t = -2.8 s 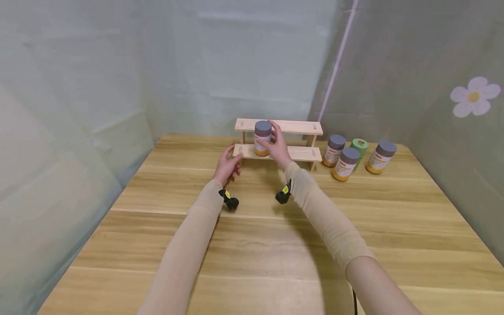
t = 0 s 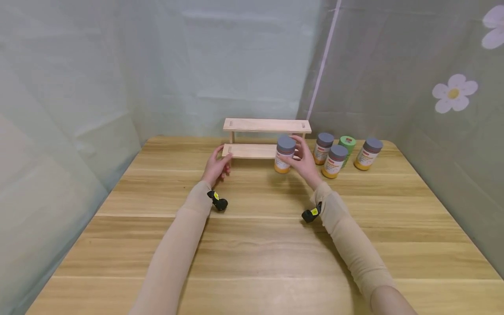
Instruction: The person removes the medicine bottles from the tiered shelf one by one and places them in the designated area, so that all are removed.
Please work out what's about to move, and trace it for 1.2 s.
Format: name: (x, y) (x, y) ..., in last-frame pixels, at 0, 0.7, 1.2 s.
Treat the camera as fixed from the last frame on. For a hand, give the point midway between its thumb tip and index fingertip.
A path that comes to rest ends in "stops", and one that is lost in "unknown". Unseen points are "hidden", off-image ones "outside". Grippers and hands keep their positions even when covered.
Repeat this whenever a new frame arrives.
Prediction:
medicine bottle with gray cap and white-orange label: (284, 155) (292, 159) (304, 156)
right hand: (277, 145) (284, 149) (297, 147)

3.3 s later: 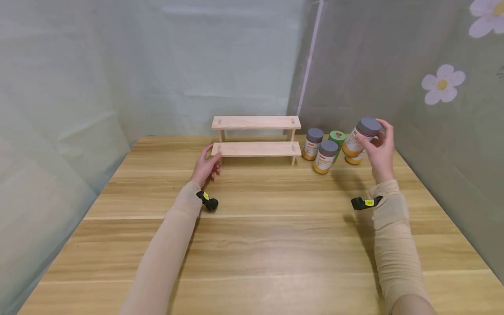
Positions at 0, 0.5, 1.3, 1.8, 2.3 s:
medicine bottle with gray cap and white-orange label: (361, 137) (356, 147) (349, 157) stops
right hand: (358, 127) (351, 136) (346, 146) stops

